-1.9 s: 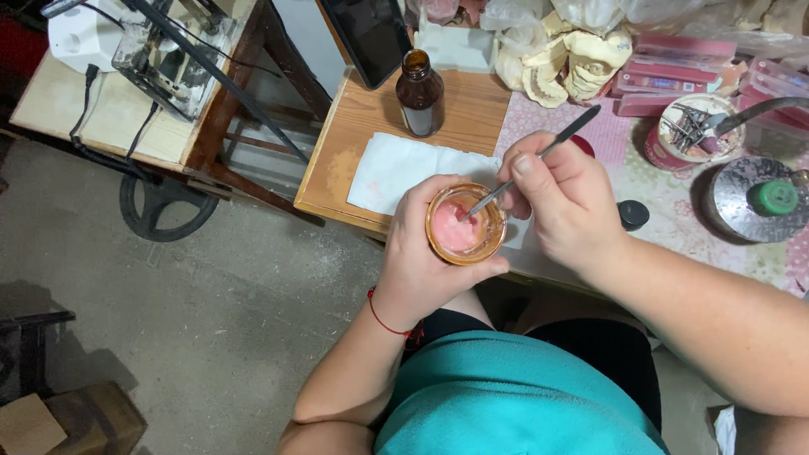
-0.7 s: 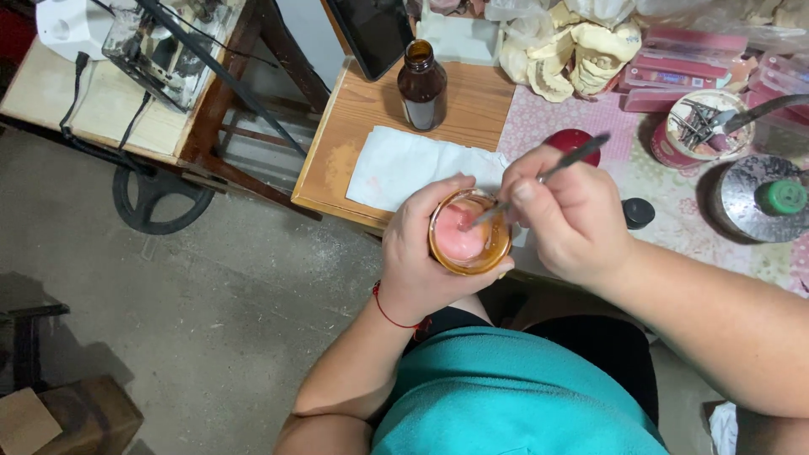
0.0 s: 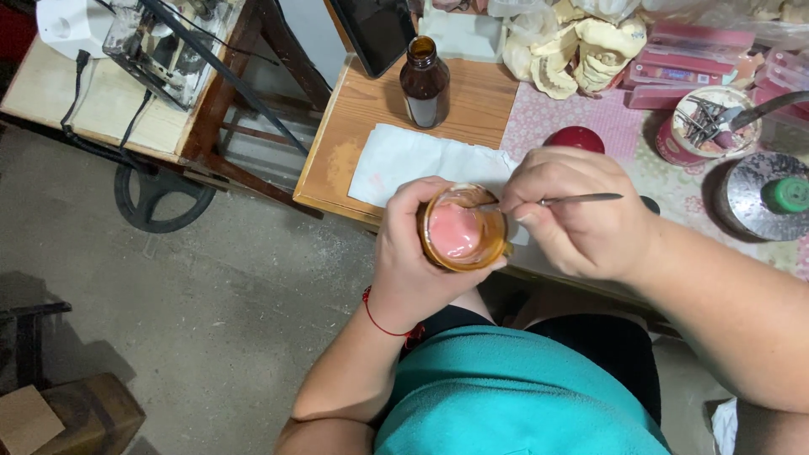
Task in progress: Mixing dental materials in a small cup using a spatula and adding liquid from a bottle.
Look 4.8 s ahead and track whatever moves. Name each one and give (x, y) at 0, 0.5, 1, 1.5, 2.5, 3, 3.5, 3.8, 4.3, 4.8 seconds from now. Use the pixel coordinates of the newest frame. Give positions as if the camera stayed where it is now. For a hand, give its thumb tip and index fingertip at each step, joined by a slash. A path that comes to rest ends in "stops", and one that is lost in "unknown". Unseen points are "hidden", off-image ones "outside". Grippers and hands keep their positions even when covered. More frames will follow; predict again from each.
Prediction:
thin metal spatula: (541, 202) (566, 183) (544, 189) (564, 174) (529, 218) (537, 167) (565, 228) (518, 254) (522, 238) (522, 261)
left hand: (498, 260)/(436, 191) (501, 261)/(448, 184) (495, 264)/(448, 183) (488, 262)/(436, 181) (498, 247)/(444, 187) (499, 246)/(440, 185) (499, 256)/(448, 186) (500, 261)/(454, 192) stops
right hand: (517, 207)/(510, 212) (552, 190)/(528, 187) (525, 197)/(510, 199) (551, 178)/(531, 180) (503, 224)/(494, 216) (525, 162)/(516, 180) (541, 235)/(535, 225) (490, 265)/(497, 251) (491, 240)/(502, 228) (489, 265)/(518, 270)

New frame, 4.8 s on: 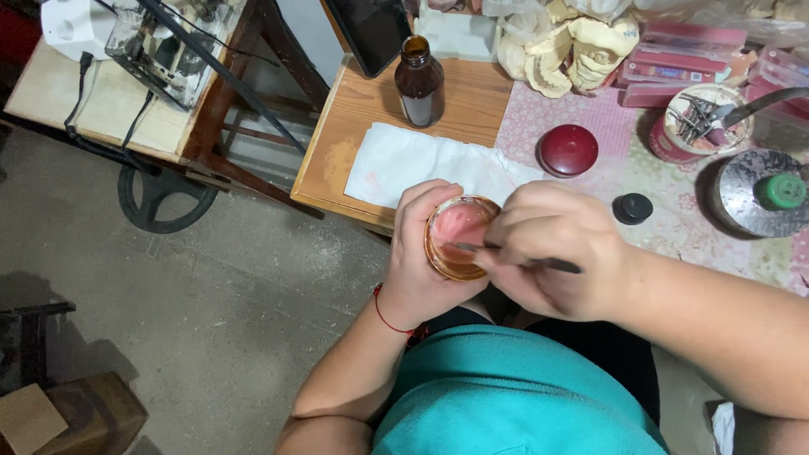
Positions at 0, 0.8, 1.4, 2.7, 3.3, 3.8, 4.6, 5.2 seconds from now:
yellow-brown ceramic cup: (464, 238) (458, 232) (464, 234) (465, 235) (452, 218) (453, 227) (460, 235) (463, 235)
thin metal spatula: (512, 255) (485, 260) (489, 218) (492, 217) (530, 205) (491, 230) (502, 236) (492, 236)
left hand: (498, 261)/(451, 191) (489, 252)/(445, 184) (492, 246)/(453, 187) (501, 248)/(456, 189) (490, 234)/(419, 179) (488, 240)/(432, 184) (495, 256)/(451, 190) (487, 269)/(456, 188)
right hand: (480, 259)/(508, 264) (497, 280)/(505, 268) (495, 241)/(509, 225) (513, 244)/(483, 223) (500, 211)/(492, 209) (482, 241)/(478, 230) (484, 246)/(474, 235) (484, 249)/(471, 237)

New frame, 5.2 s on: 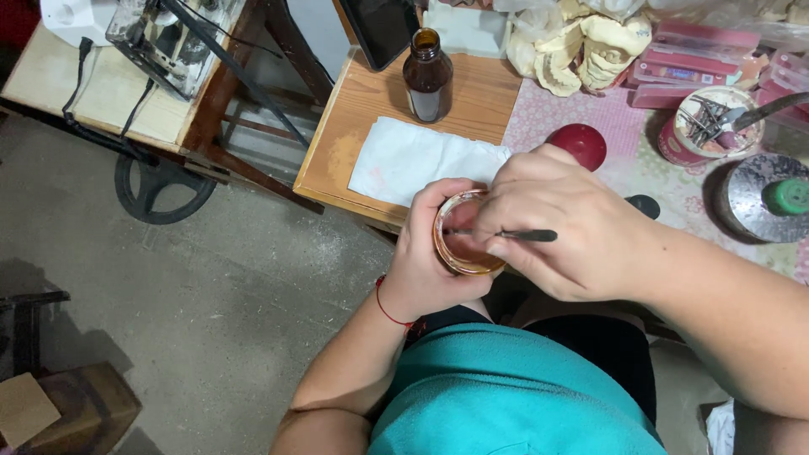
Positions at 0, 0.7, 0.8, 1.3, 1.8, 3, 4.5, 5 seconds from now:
yellow-brown ceramic cup: (469, 233) (500, 269) (485, 260) (470, 256) (459, 255) (457, 264) (467, 245) (466, 242)
thin metal spatula: (502, 234) (563, 164) (575, 149) (564, 163) (571, 149) (552, 155) (484, 228) (475, 245)
left hand: (492, 268)/(464, 184) (499, 317)/(496, 215) (490, 310)/(489, 208) (480, 304)/(478, 205) (463, 305)/(470, 204) (457, 316)/(467, 210) (495, 272)/(461, 200) (496, 267)/(461, 198)
right hand: (493, 247)/(480, 234) (560, 171)/(554, 170) (564, 156)/(555, 162) (554, 174)/(544, 175) (580, 131)/(560, 139) (561, 145)/(544, 149) (502, 257)/(493, 243) (486, 255)/(480, 245)

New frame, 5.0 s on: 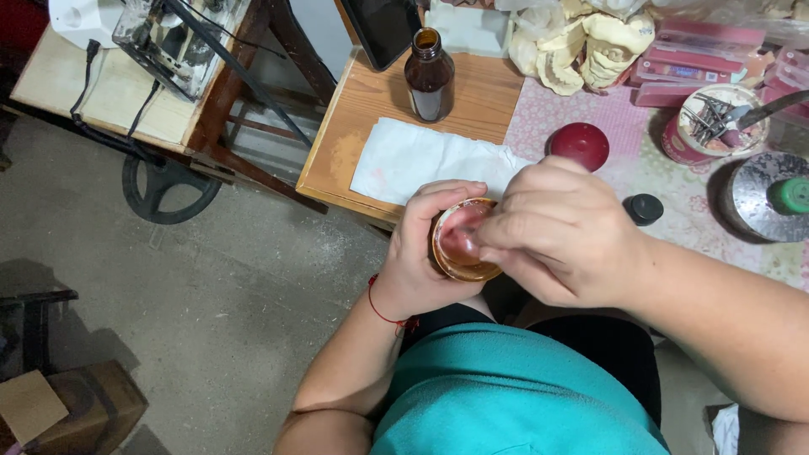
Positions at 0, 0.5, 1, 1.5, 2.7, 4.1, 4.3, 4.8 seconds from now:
yellow-brown ceramic cup: (468, 240) (465, 236) (469, 235) (457, 226) (459, 221) (461, 220) (466, 226) (470, 226)
thin metal spatula: (477, 243) (490, 255) (549, 252) (526, 230) (536, 153) (553, 189) (509, 222) (522, 202)
left hand: (498, 265)/(463, 197) (494, 261)/(456, 193) (495, 258)/(460, 192) (496, 242)/(431, 189) (493, 250)/(434, 180) (495, 259)/(440, 180) (501, 261)/(450, 182) (500, 258)/(452, 184)
right hand: (487, 253)/(481, 243) (512, 278)/(503, 271) (527, 266)/(508, 248) (502, 233)/(502, 229) (544, 133)/(530, 152) (541, 193)/(522, 191) (495, 231)/(482, 228) (506, 209)/(495, 203)

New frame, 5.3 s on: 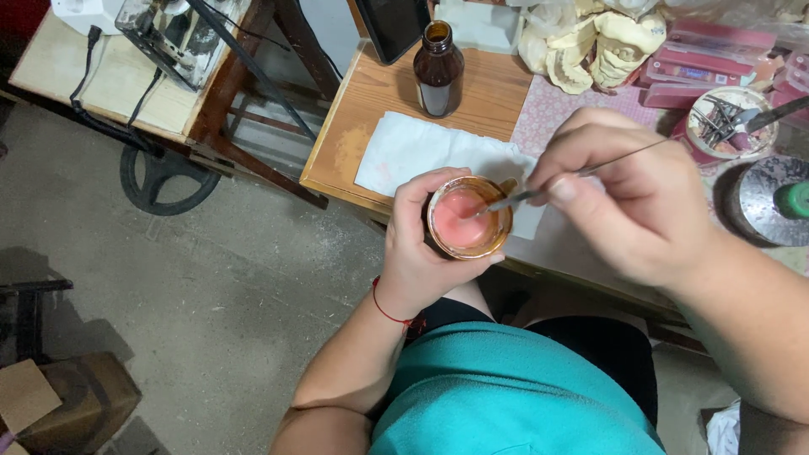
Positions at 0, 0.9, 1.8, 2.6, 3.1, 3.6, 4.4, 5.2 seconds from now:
yellow-brown ceramic cup: (469, 217) (447, 204) (439, 204) (437, 204) (430, 204) (413, 193) (466, 142) (463, 145)
thin metal spatula: (569, 177) (598, 129) (581, 112) (540, 201) (530, 181) (575, 134) (579, 85) (413, 199)
left hand: (500, 249)/(449, 177) (479, 243)/(418, 167) (479, 233)/(407, 169) (482, 221)/(404, 175) (477, 230)/(393, 173) (458, 214)/(379, 165) (500, 178)/(443, 104) (402, 221)/(381, 181)
right hand: (553, 179)/(531, 183) (600, 118)/(578, 129) (589, 82)/(594, 92) (548, 197)/(539, 193) (544, 180)/(527, 171) (599, 113)/(588, 117) (586, 230)/(566, 83) (439, 232)/(431, 210)

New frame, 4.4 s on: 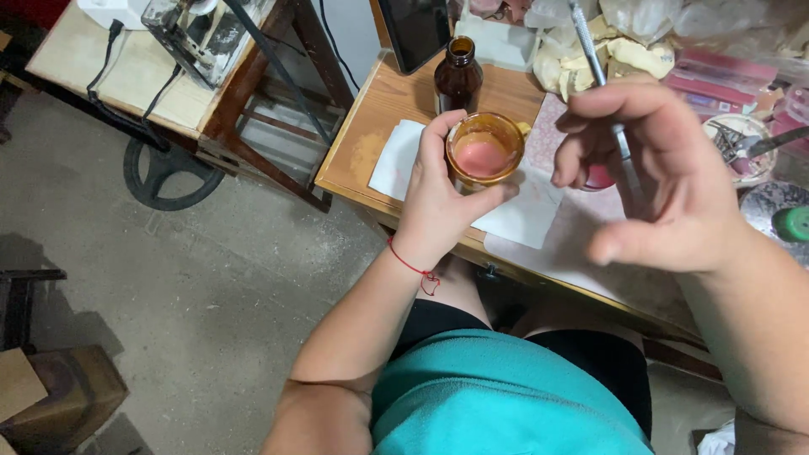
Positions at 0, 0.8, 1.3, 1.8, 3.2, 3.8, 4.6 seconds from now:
thin metal spatula: (609, 107) (431, 206) (429, 218) (445, 238) (484, 208) stops
round dark red lid: (597, 169) (597, 169) (597, 169) (597, 169) (585, 149) (538, 144) (475, 138)
left hand: (515, 191)/(463, 117) (413, 228)/(396, 187) (421, 235)/(425, 176) (417, 236)/(423, 172) (461, 271)/(434, 203) (435, 226)/(403, 162) (464, 107)/(453, 60)
right hand: (601, 243)/(587, 105) (450, 240)/(444, 218) (449, 245)/(433, 210) (470, 275)/(460, 243) (559, 166)/(586, 123) (448, 150)/(448, 121) (608, 241)/(627, 217)

